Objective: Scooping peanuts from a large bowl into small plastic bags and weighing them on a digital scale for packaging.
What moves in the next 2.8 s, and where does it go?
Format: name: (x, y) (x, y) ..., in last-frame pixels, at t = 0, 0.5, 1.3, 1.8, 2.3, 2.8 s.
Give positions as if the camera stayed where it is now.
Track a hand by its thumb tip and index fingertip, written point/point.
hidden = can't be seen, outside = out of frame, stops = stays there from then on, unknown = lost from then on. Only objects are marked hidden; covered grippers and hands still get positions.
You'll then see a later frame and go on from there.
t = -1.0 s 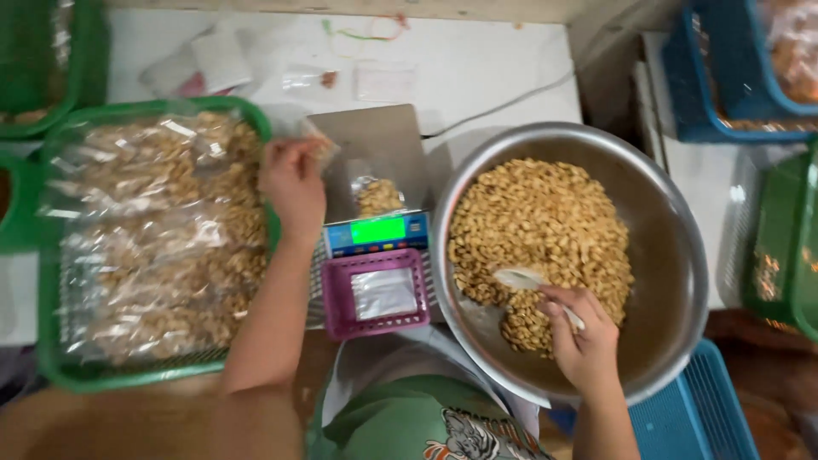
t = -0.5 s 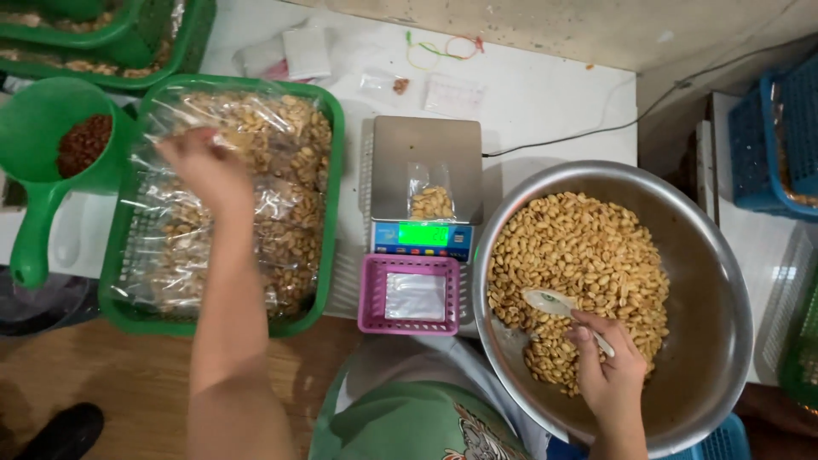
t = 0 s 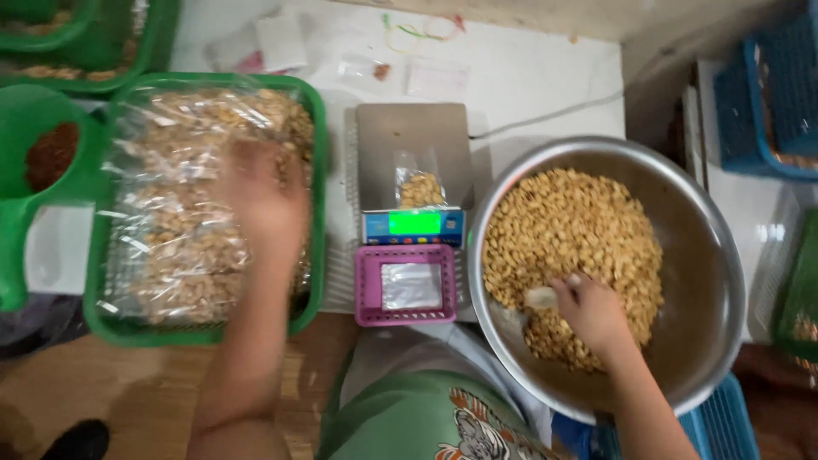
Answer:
white plastic spoon: (552, 298) (533, 268) (588, 269) (610, 270) (585, 275) (570, 273)
small clear bag of peanuts: (419, 187) (419, 187) (419, 187) (419, 187) (388, 134) (250, 148)
small clear bag of peanuts: hidden (421, 289) (463, 277) (519, 270) (400, 182) (400, 182)
left hand: (287, 154)/(278, 147) (410, 277)/(412, 274) (476, 269)/(478, 265) (537, 264)/(537, 254) (382, 133)/(382, 129) (242, 143)/(254, 138)
right hand: (553, 281)/(564, 297) (546, 247)/(542, 261) (633, 265)/(605, 261) (618, 314)/(608, 299) (598, 292)/(591, 282) (589, 291)/(580, 280)

